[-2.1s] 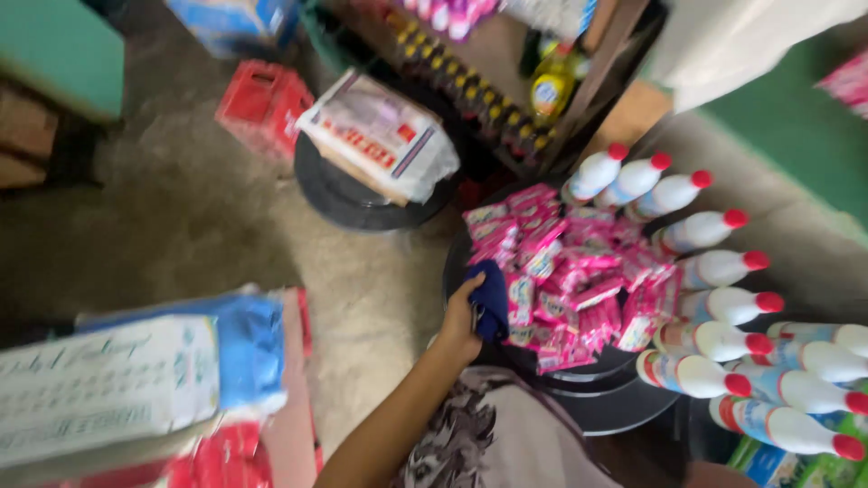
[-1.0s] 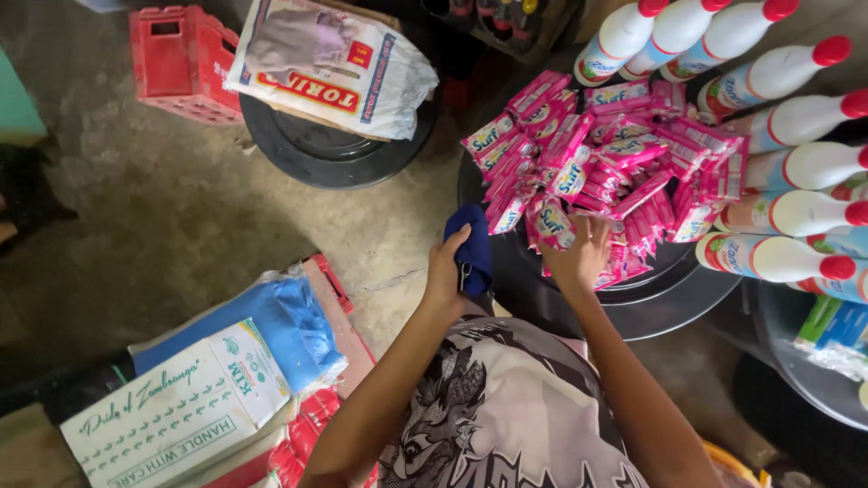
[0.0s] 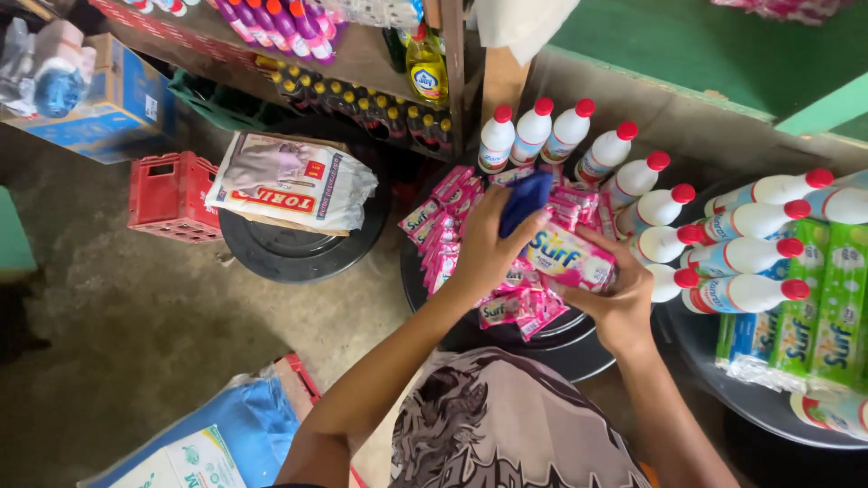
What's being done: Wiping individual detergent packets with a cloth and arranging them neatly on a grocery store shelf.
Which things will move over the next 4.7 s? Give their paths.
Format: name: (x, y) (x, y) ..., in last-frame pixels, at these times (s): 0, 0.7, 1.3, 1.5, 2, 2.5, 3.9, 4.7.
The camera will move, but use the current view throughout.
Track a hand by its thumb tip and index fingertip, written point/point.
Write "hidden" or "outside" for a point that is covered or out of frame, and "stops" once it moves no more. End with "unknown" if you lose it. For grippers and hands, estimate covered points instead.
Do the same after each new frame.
dark blue cloth: (525, 202) (619, 208) (694, 225) (648, 147) (736, 70) (719, 34) (533, 233) (490, 275)
pink Surf detergent packet: (567, 258) (624, 286) (702, 212) (712, 153) (832, 9) outside hidden hidden
pink Surf detergent packet: (502, 310) (502, 310) (502, 310) (502, 310) (502, 310) (502, 310) (502, 310) (527, 297)
left hand: (550, 221)/(535, 201) (635, 221)/(642, 185) (732, 242)/(708, 191) (689, 160)/(667, 145) (770, 83)/(744, 63) (747, 47)/(727, 36) (555, 221)/(533, 219) (500, 265)/(494, 257)
right hand: (548, 291)/(581, 232) (659, 235)/(617, 218) (754, 184)/(716, 151) (706, 202)/(688, 183) (812, 51)/(826, 33) (832, 6)/outside (629, 255)/(627, 241) (527, 316)/(538, 282)

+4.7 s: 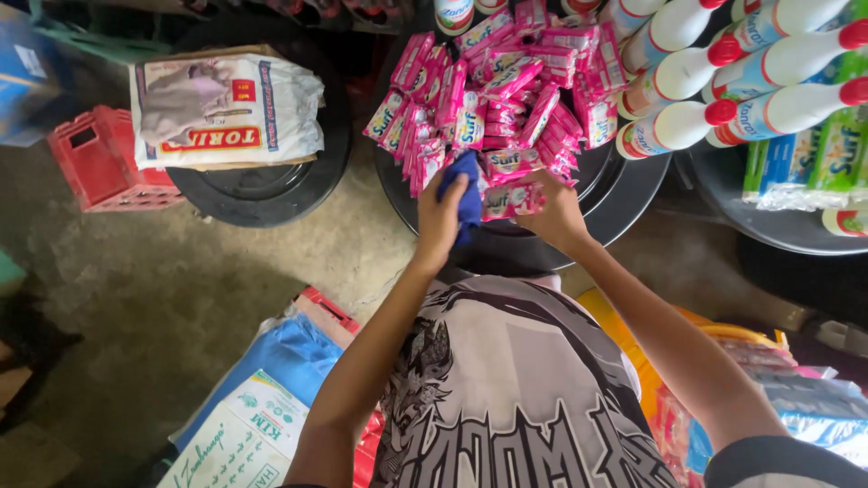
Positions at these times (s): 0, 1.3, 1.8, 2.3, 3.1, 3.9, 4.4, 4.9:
dark blue cloth: (462, 194) (575, 130) (665, 62) (704, 3) outside outside outside (403, 196)
pink Surf detergent packet: (513, 201) (638, 105) (667, 155) (714, 105) outside outside outside hidden
left hand: (469, 181)/(463, 169) (632, 154)/(595, 105) (709, 84)/(706, 19) (749, 33)/outside outside outside outside (392, 165)/(368, 170)
right hand: (517, 219)/(522, 180) (673, 139)/(682, 67) (721, 91)/(655, 111) (772, 21)/(712, 45) outside outside outside (641, 103)/(688, 52)

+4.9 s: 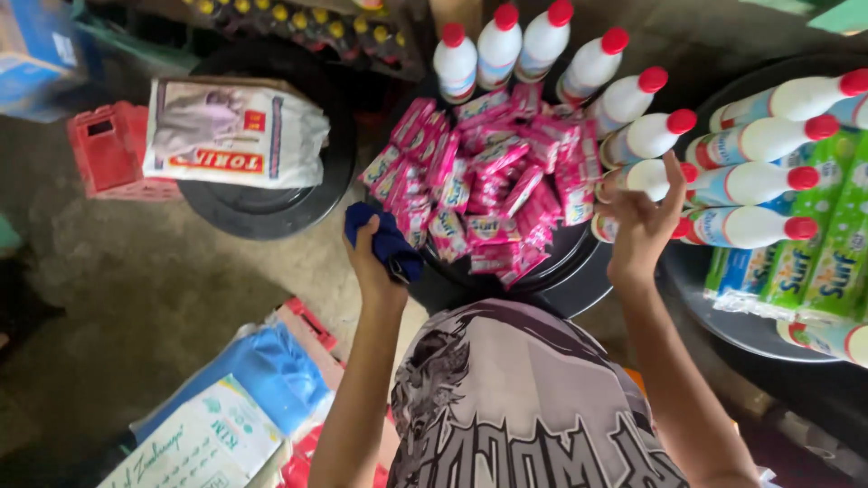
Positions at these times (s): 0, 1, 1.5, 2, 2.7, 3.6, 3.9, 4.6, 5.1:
dark blue cloth: (384, 243) (399, 243) (508, 268) (473, 231) (418, 182) (406, 211) (470, 281) (401, 213) (436, 251)
pink Surf detergent packet: (495, 258) (488, 243) (455, 230) (489, 288) (465, 252) (451, 289) (444, 253) (461, 266) (464, 264)
left hand: (377, 213)/(354, 212) (418, 230)/(386, 208) (522, 294)/(508, 261) (489, 243)/(473, 226) (454, 194)/(441, 185) (435, 218)/(420, 212) (479, 287)/(469, 275) (429, 217)/(414, 213) (454, 262)/(443, 248)
right hand: (617, 194)/(664, 156) (519, 239)/(518, 222) (518, 176)/(459, 153) (518, 134)/(418, 172) (522, 145)/(435, 165) (504, 147)/(394, 164) (500, 147)/(386, 146) (528, 158)/(428, 165) (524, 163)/(416, 136)

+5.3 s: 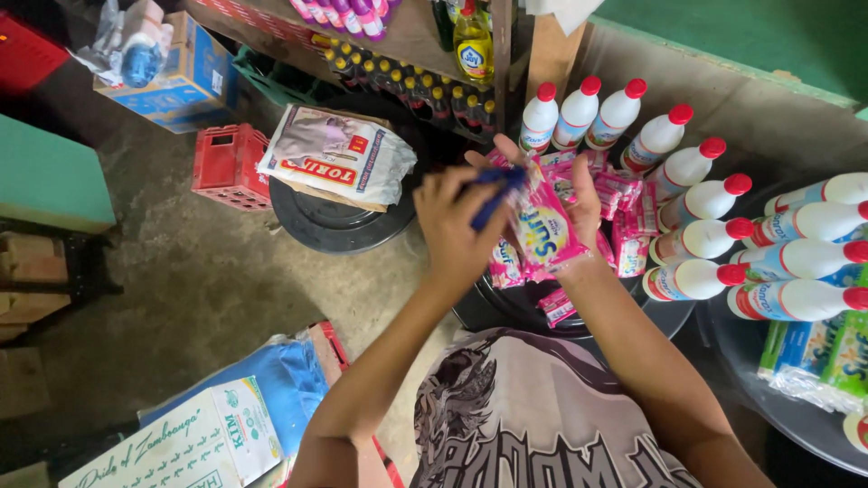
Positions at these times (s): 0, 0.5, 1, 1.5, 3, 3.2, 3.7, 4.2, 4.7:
dark blue cloth: (496, 192) (494, 200) (606, 241) (636, 250) (682, 120) (666, 137) (652, 144) (625, 162) (586, 199)
pink Surf detergent packet: (541, 221) (554, 207) (563, 197) (588, 201) outside outside outside outside outside
left hand: (519, 206)/(509, 197) (502, 183)/(500, 185) (627, 263)/(631, 251) (649, 264)/(647, 250) (717, 117)/(693, 115) (695, 131)/(673, 132) (673, 139)/(657, 134) (644, 148)/(621, 151) (597, 183)/(581, 185)
right hand: (588, 157)/(508, 135) (560, 181)/(537, 181) (586, 198)/(564, 199) (591, 212)/(570, 207) outside outside outside outside outside

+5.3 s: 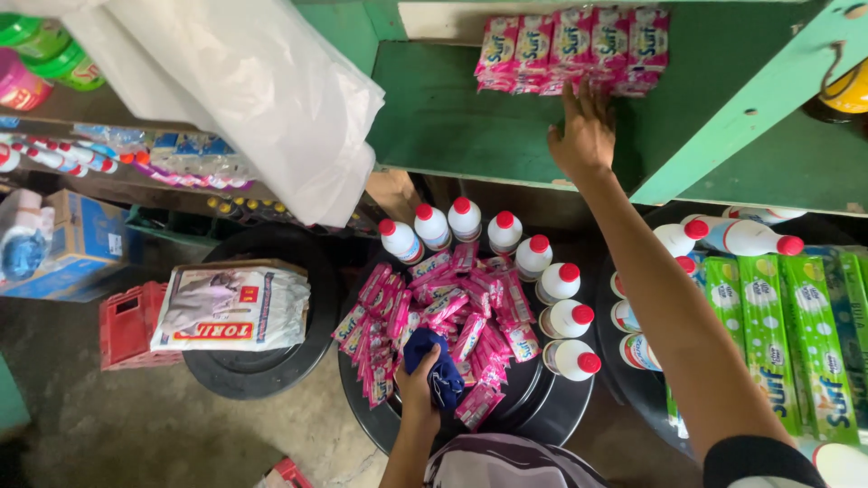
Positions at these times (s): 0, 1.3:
dark blue cloth: (434, 366) (314, 422)
left hand: (434, 350)/(431, 350) (310, 454)/(290, 426)
right hand: (557, 128)/(568, 82) (350, 447)/(328, 405)

